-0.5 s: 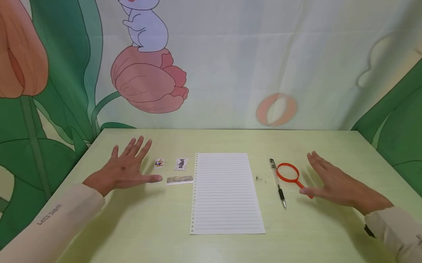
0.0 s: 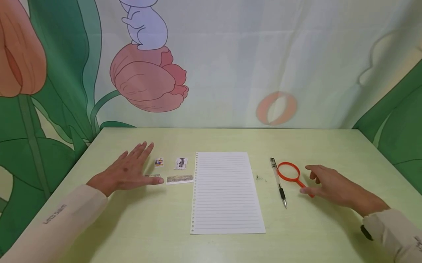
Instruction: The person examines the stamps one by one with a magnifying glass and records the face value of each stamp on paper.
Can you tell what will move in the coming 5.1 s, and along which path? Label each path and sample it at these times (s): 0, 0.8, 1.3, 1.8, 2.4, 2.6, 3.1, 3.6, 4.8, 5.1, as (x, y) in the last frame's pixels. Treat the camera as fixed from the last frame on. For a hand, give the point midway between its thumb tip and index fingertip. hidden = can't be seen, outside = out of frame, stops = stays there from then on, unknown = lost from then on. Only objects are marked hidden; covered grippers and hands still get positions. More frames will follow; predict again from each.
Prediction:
red magnifying glass: (293, 176) (293, 176) (290, 175) (293, 163) (272, 154) (265, 152) (252, 150) (236, 152) (199, 155) (193, 154)
right hand: (294, 175) (296, 188) (296, 185) (301, 164) (282, 155) (277, 154) (264, 151) (250, 151) (216, 153) (211, 152)

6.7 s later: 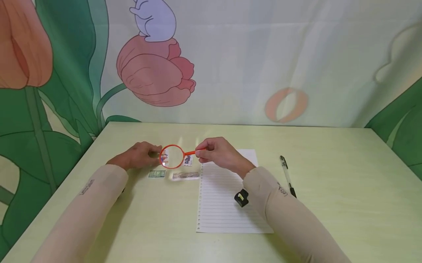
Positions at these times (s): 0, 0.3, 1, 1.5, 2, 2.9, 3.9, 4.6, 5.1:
red magnifying glass: (177, 156) (177, 157) (175, 160) (176, 163) (175, 163) (183, 160) (218, 157) (246, 158) (263, 160)
right hand: (198, 152) (196, 154) (194, 155) (195, 158) (195, 157) (202, 155) (236, 154) (262, 157) (277, 160)

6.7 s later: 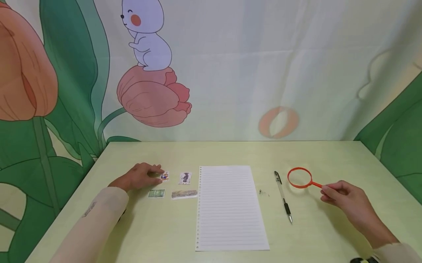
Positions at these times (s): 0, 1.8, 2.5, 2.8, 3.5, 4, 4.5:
clear pen with black grip: (283, 197) (283, 197) (283, 197) (283, 197) (279, 196) (271, 191) (265, 172)

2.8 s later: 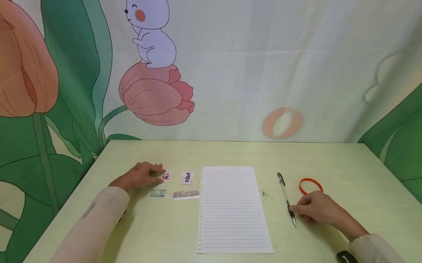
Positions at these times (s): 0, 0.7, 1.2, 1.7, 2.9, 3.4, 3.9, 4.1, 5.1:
clear pen with black grip: (287, 199) (283, 198) (275, 192) (269, 173) (251, 154) (245, 154) (236, 152) (233, 151) (231, 158)
right hand: (287, 205) (283, 208) (274, 201) (261, 187) (238, 167) (228, 163) (219, 162) (216, 161) (216, 165)

